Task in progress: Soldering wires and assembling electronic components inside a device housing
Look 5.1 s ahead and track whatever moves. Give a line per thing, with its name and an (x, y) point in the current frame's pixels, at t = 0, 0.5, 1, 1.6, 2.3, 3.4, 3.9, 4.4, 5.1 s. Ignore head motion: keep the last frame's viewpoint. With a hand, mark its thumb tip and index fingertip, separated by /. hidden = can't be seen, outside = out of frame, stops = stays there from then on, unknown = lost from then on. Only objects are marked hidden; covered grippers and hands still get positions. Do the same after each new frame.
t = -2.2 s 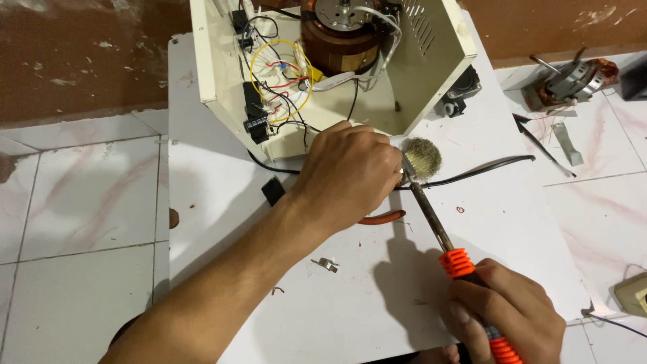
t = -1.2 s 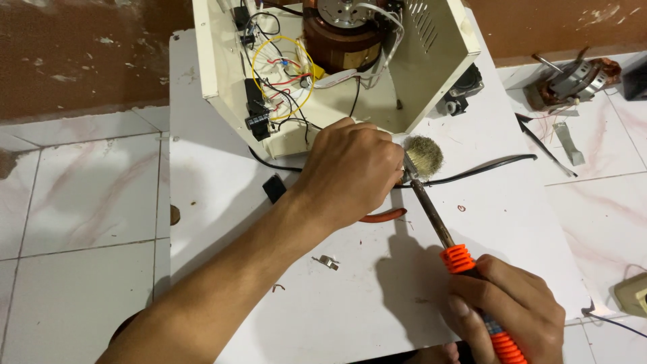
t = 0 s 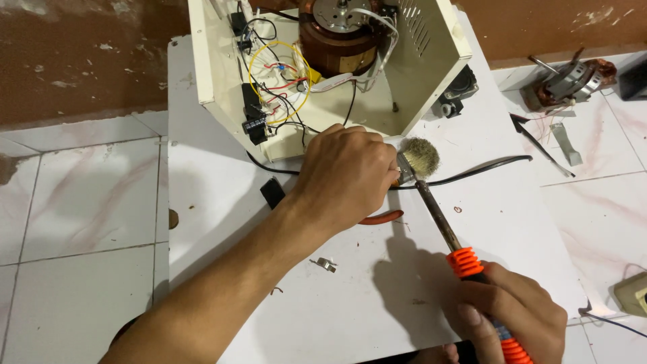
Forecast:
left hand: (395, 171)/(383, 173) (391, 167)/(378, 177) (395, 176)/(378, 178) (390, 173)/(374, 180) (390, 170)/(374, 179) (366, 153)/(403, 148) (389, 146)/(417, 130) (400, 141)/(419, 111) (407, 140)/(419, 105)
right hand: (465, 297)/(458, 302) (456, 301)/(454, 302) (462, 294)/(459, 311) (469, 296)/(464, 310) (449, 293)/(452, 302) stops

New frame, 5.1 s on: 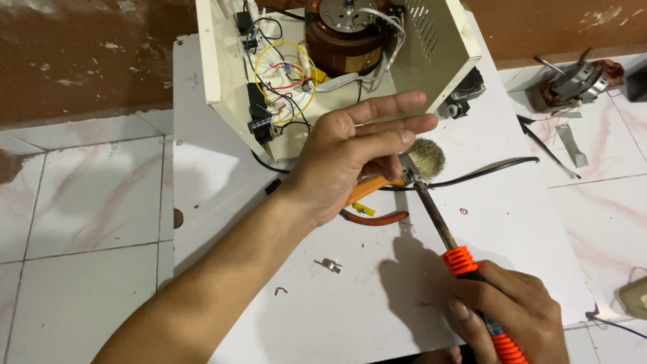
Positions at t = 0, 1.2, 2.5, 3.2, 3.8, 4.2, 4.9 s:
orange soldering iron: (460, 262) (459, 262) (462, 260) (450, 233) (456, 239) (453, 243) outside
small metal contact sleeve: (406, 172) (404, 172) (406, 171) (454, 174) (459, 183) (454, 184) (448, 162)
left hand: (412, 140)/(425, 105) (402, 181)/(394, 174) (392, 167)/(391, 177) (443, 182)/(446, 170) (452, 189)/(451, 177) (448, 189)/(446, 175) (438, 167)/(438, 157)
right hand: (452, 298)/(457, 306) (450, 297)/(456, 308) (460, 301)/(456, 303) (437, 288)/(435, 259) (437, 294)/(439, 266) (435, 295)/(432, 267) outside

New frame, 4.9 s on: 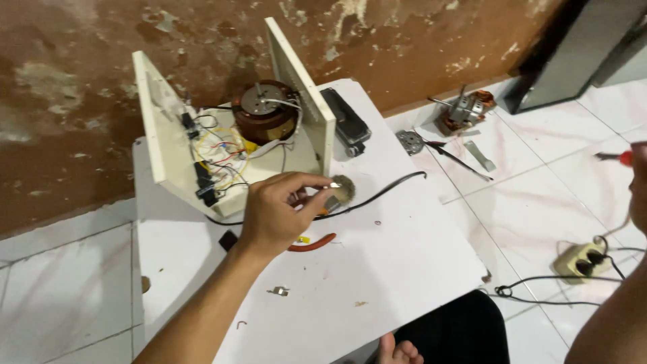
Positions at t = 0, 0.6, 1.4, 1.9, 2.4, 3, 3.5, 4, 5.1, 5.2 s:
orange soldering iron: (628, 158) (481, 203) (468, 210) (460, 218) stops
small metal contact sleeve: (333, 185) (330, 180) (326, 181) (318, 177) (269, 166) (259, 147) (273, 146) (277, 149) (278, 149) (277, 154)
left hand: (331, 190)/(328, 184) (326, 188)/(326, 181) (320, 184)/(321, 179) (315, 177)/(313, 176) (269, 166)/(267, 158) (254, 149)/(253, 139) (267, 148)/(265, 141) (268, 151)/(267, 142) (274, 155)/(271, 143) (271, 156)/(269, 146)
right hand: (641, 146)/(627, 174) (496, 211)/(478, 207) (489, 212)/(471, 220) (506, 180)/(497, 196) (286, 198)/(292, 202) (294, 174)/(307, 158) (298, 148)/(304, 134) (295, 145)/(296, 141) (299, 150)/(301, 146) (298, 152)/(300, 146)

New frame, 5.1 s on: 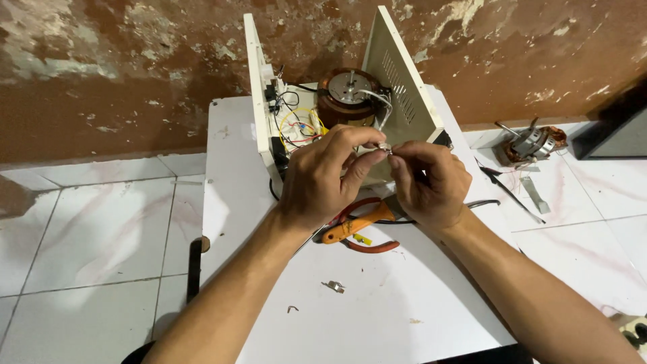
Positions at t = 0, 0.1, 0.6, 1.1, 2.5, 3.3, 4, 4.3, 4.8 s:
small metal contact sleeve: (380, 147) (379, 152) (370, 131) (362, 132) (362, 137) (366, 142) (372, 142) (380, 147) (378, 140)
orange-handled paintbrush: (381, 212) (381, 212) (381, 212) (381, 212) (350, 229) (367, 215) (394, 192) stops
left hand: (381, 152)/(381, 140) (378, 154)/(378, 142) (368, 141)/(371, 137) (358, 135)/(371, 115) (371, 141)/(368, 126) (371, 146)/(376, 132) (370, 148)/(375, 134) (378, 148)/(382, 136) (378, 136)/(387, 125)
right hand: (396, 152)/(400, 148) (396, 154)/(400, 148) (332, 215)/(342, 206) (337, 219)/(339, 206) (347, 245)/(346, 227) (333, 209)/(342, 197) (318, 240)/(323, 231) (339, 208)/(341, 197) (399, 161)/(388, 126)

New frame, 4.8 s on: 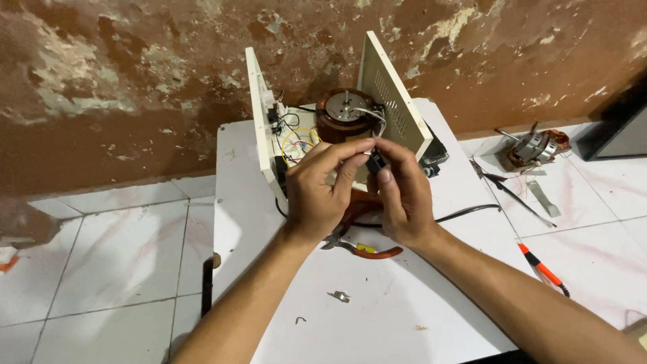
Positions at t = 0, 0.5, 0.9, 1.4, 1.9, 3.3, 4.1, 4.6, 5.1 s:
right hand: (390, 171)/(378, 141) (393, 166)/(376, 147) (398, 165)/(379, 149) (400, 165)/(380, 147) (397, 164)/(378, 146) (405, 163)/(387, 147) stops

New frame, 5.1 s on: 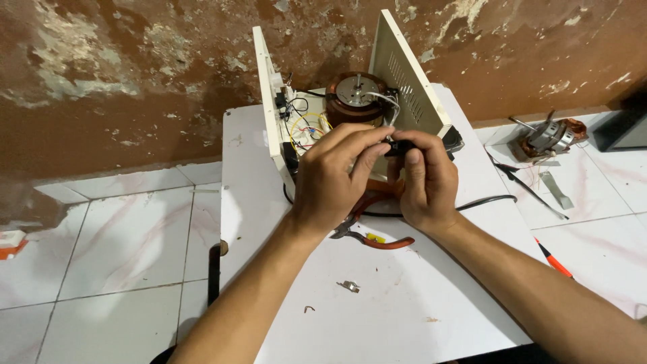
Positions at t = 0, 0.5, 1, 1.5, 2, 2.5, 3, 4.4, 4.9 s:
black plastic fuse holder: (400, 148) (401, 147) (394, 143) (391, 140) (387, 145) (393, 144) (379, 132) (365, 143) (365, 149)
small metal terminal clip: (350, 286) (350, 286) (350, 286) (350, 286) (350, 286) (350, 286) (350, 286) (406, 145) (384, 145)
left hand: (388, 143)/(392, 132) (392, 147)/(386, 136) (384, 136)/(376, 131) (382, 133)/(373, 130) (378, 133)/(370, 132) (395, 151)/(388, 128) (373, 136)/(374, 114) (360, 144)/(362, 128) (366, 153)/(373, 141)
right hand: (418, 152)/(398, 137) (416, 150)/(396, 136) (406, 155)/(396, 133) (404, 153)/(397, 133) (395, 158)/(391, 139) (407, 153)/(399, 134) (393, 161)/(405, 145) (405, 145)/(403, 132) (385, 157)/(392, 147)

